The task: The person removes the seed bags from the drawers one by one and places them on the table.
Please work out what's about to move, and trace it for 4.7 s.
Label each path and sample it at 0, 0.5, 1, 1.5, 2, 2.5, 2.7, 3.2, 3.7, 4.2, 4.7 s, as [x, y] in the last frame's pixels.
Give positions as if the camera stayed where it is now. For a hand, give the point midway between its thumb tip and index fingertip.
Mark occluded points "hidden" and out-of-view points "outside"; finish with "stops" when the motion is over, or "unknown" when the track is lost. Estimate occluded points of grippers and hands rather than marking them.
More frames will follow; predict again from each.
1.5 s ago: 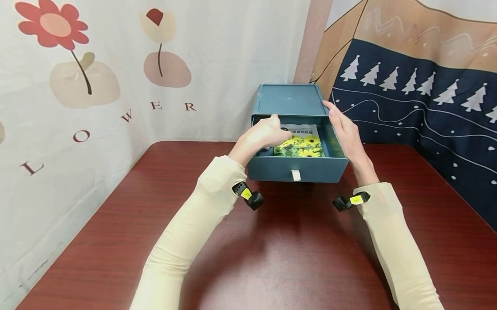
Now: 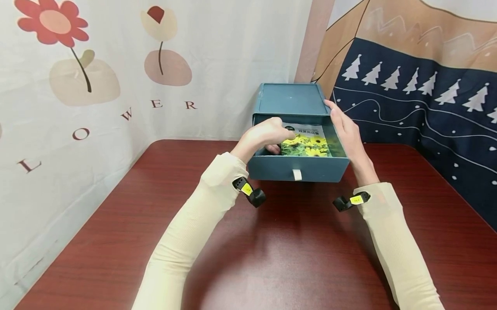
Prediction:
sunflower seed packet: [304, 141] [304, 139] [304, 138] [305, 137] [304, 135] [303, 137] [302, 137] [300, 138] [297, 138] [293, 137] [287, 131]
left hand: [281, 136] [282, 136] [284, 133] [282, 130] [278, 122] [280, 127] [278, 126] [276, 124] [272, 125] [269, 126] [261, 119]

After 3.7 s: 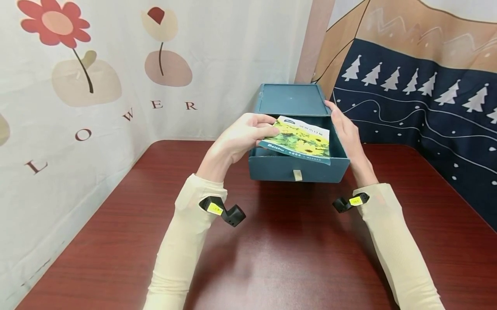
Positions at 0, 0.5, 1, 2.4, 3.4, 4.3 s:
sunflower seed packet: [297, 139] [294, 138] [287, 132] [270, 116] [246, 109] [235, 111]
left hand: [273, 126] [269, 127] [261, 119] [241, 106] [219, 106] [208, 110]

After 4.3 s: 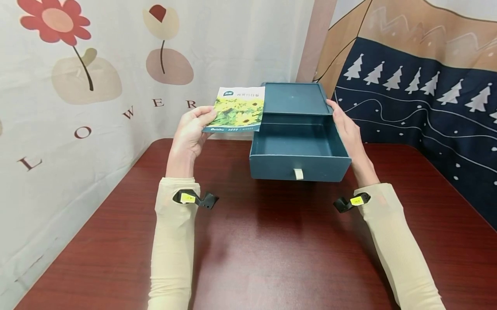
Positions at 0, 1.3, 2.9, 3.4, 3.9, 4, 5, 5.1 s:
sunflower seed packet: [237, 109] [234, 113] [234, 131] [235, 135] [235, 143] [235, 144] [236, 154] [235, 155]
left hand: [210, 109] [208, 115] [210, 131] [211, 136] [212, 142] [212, 144] [214, 152] [213, 153]

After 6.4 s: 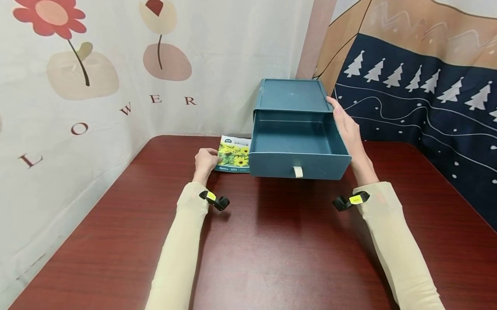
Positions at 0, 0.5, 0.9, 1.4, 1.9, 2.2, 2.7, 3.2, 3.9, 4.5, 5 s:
left hand: [212, 156] [213, 156] [213, 157] [212, 154] [217, 142] [221, 136] [226, 126] [234, 121] [241, 116] [246, 110] [251, 106]

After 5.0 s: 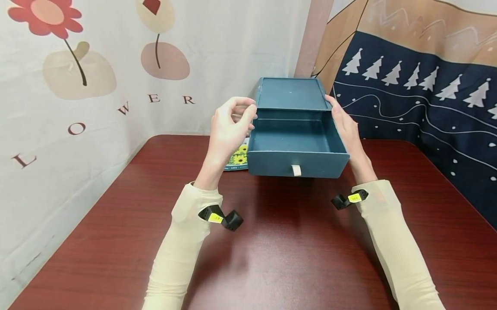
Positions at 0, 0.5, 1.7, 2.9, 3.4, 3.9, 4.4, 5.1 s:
left hand: [248, 105] [254, 106] [272, 119] [283, 131] [284, 142] [287, 153] [289, 160] [288, 170]

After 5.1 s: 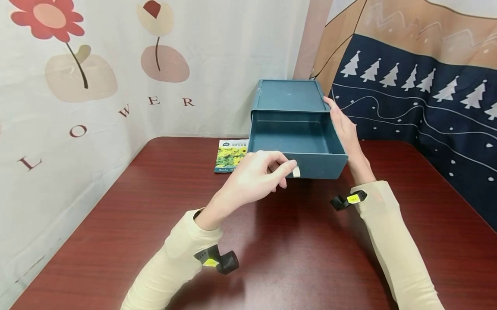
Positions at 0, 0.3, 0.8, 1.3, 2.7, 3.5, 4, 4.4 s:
blue drawer with white pull tab: [297, 150] [297, 150] [297, 150] [297, 150] [294, 144] [294, 142] [294, 141] [293, 138]
left hand: [288, 171] [289, 175] [292, 186] [293, 183] [290, 171] [289, 169] [289, 167] [289, 162]

